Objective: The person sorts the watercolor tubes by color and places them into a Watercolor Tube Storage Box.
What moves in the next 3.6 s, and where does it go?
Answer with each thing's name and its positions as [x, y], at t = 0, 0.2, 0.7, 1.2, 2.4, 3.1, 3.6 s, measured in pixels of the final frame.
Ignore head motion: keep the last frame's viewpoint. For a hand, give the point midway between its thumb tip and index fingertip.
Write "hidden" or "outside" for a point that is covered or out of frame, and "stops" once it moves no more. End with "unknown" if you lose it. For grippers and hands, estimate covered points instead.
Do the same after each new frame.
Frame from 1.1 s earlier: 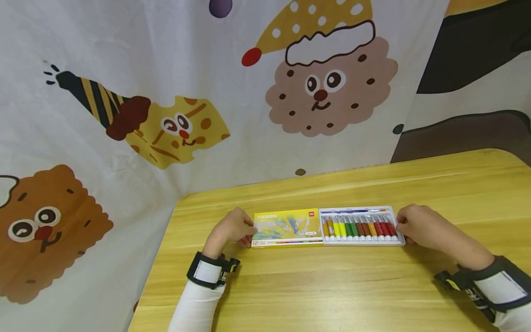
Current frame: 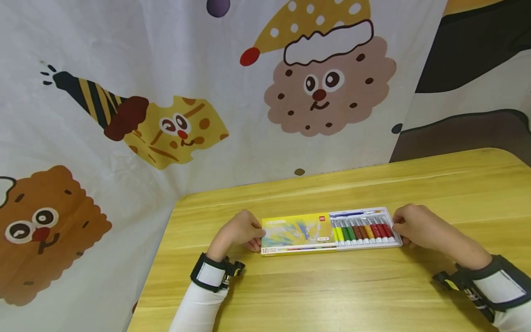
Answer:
yellow watercolor box sleeve: [298, 233] [301, 234] [306, 235] [311, 236] [315, 234] [325, 235] hidden
left hand: [267, 239] [269, 241] [273, 242] [276, 246] [281, 243] [289, 245] unknown
right hand: [397, 230] [398, 229] [394, 228] [390, 229] [380, 230] [372, 235] unknown

